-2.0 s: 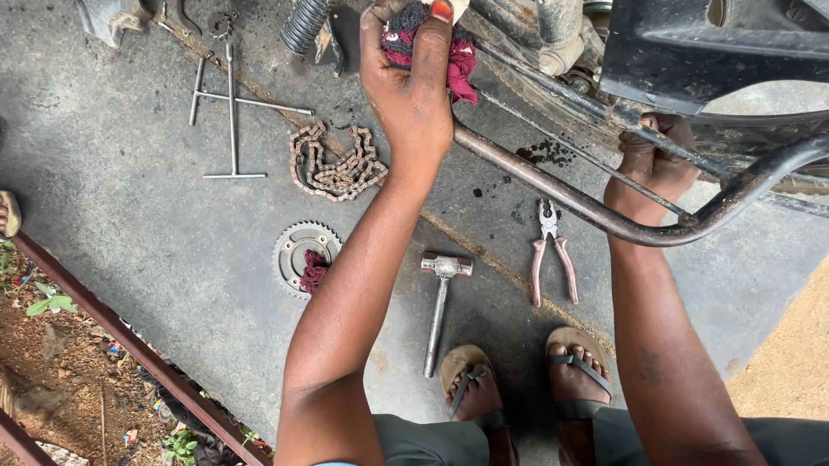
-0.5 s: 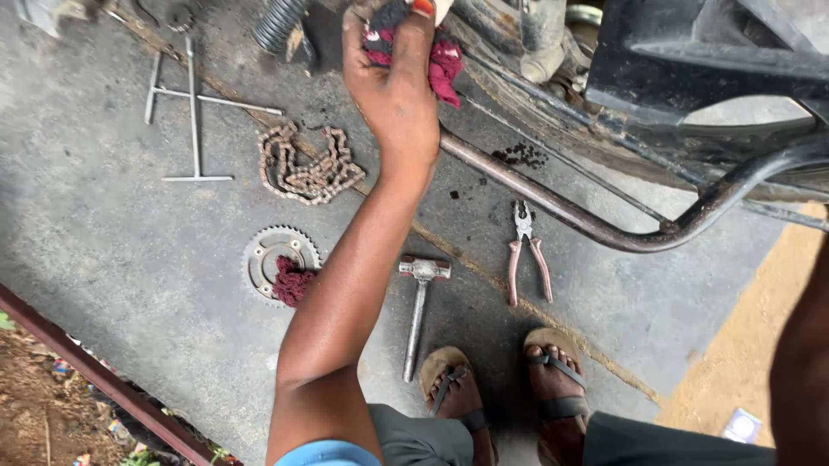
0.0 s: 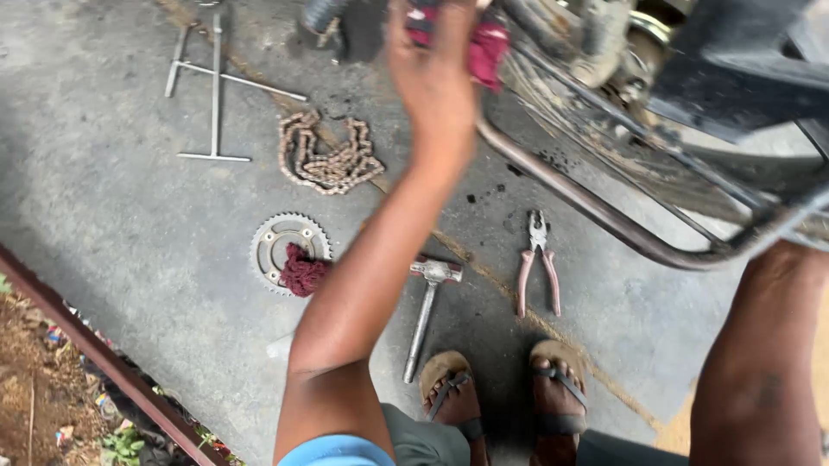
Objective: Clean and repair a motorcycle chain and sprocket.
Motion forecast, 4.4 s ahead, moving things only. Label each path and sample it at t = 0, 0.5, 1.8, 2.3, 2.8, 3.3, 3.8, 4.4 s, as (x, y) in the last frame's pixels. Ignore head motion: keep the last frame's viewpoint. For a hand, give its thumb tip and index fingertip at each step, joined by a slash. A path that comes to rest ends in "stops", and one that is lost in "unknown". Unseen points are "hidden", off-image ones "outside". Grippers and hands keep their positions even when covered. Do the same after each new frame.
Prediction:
maroon and dark cleaning rag: (466, 39) (476, 47) (554, 184) (564, 196) (451, 193) (349, 191) (258, 189) (283, 339)
maroon cotton waste clump: (302, 271) (302, 271) (302, 271) (302, 271) (302, 271) (302, 271) (302, 271) (309, 322)
pink-handled pliers: (538, 259) (538, 259) (538, 259) (538, 259) (538, 259) (496, 230) stops
left hand: (468, 3)/outside (468, 11)/(467, 10) (555, 211)/(541, 169) (548, 215)/(563, 191) unknown

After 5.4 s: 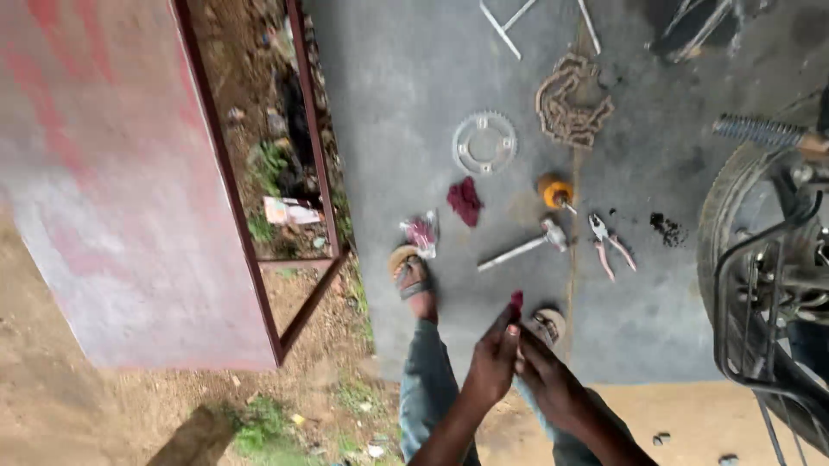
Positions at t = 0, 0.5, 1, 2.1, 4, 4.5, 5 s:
maroon and dark cleaning rag: (516, 308) (425, 249) outside (484, 33) hidden hidden hidden
rusty drive chain: (573, 102) (573, 102) (573, 102) (495, 142) (501, 2) outside outside
left hand: (515, 325)/(514, 298) (434, 210)/(446, 211) outside (498, 3)/(490, 48) outside outside outside
right hand: (523, 347)/(516, 319) (444, 262)/(456, 257) (527, 106)/(531, 110) (522, 153)/(510, 154) outside unknown

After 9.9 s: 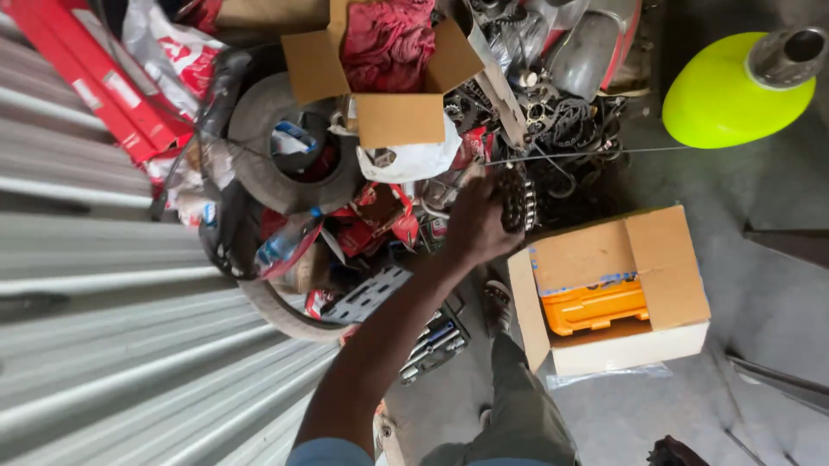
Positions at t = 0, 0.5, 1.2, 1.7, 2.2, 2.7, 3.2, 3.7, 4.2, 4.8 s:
maroon and dark cleaning rag: hidden hidden hidden (550, 391) outside outside outside outside outside outside
small front sprocket: (666, 450) (571, 305) hidden hidden hidden hidden hidden hidden hidden hidden
left hand: (523, 230)/(513, 187) (470, 222)/(472, 207) (427, 334)/(421, 325) (436, 385)/(428, 358) unknown
right hand: (672, 424)/(656, 430) (582, 289)/(568, 293) (504, 224)/(497, 226) (546, 393)/(546, 390) outside outside outside outside outside outside

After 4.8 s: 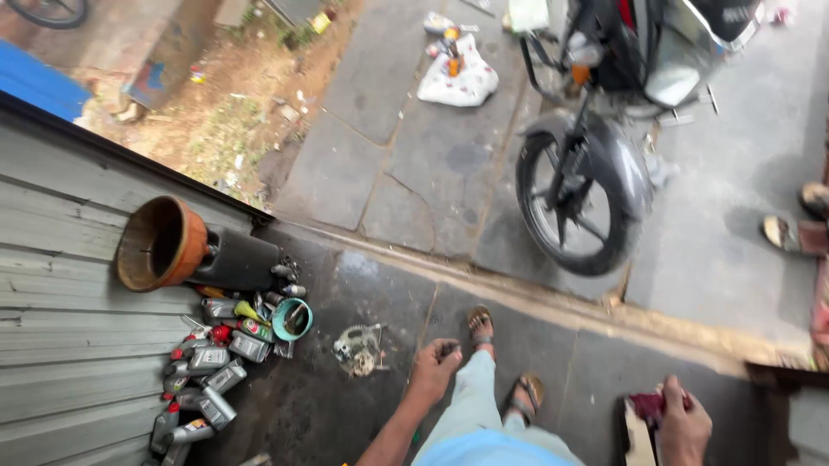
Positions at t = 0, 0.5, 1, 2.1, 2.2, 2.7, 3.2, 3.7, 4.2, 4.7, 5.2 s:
maroon and dark cleaning rag: (652, 406) (619, 311) (584, 207) outside (729, 463) (565, 207) (356, 183) (336, 45) outside outside outside
left hand: (457, 348)/(458, 340) (495, 261)/(494, 242) (580, 185)/(583, 197) (443, 339)/(428, 338) (449, 341)/(431, 336) (562, 206)/(546, 171) (350, 168)/(356, 171) (322, 174)/(319, 180) (292, 115)/(293, 127) outside outside

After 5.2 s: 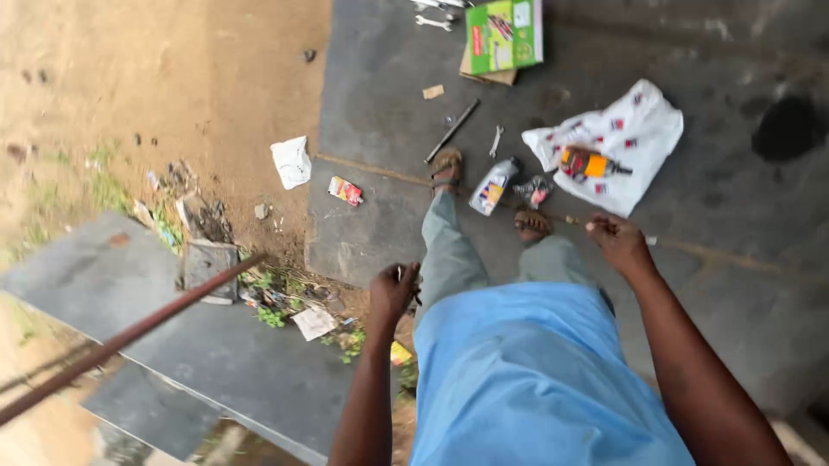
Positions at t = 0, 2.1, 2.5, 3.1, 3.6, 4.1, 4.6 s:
maroon and dark cleaning rag: (409, 281) (453, 150) (449, 154) hidden hidden (356, 98) (424, 121)
green chain kit box: (504, 35) (504, 35) (496, 30) (410, 62) (346, 68) stops
brown cardboard box: (484, 73) (484, 73) (484, 73) (484, 73) (480, 59) (478, 48) (429, 111)
left hand: (416, 264)/(412, 279) (465, 141)/(460, 147) (461, 145)/(456, 151) (389, 54)/(378, 58) (290, 121)/(277, 125) (364, 85)/(356, 87) (432, 103)/(431, 115)

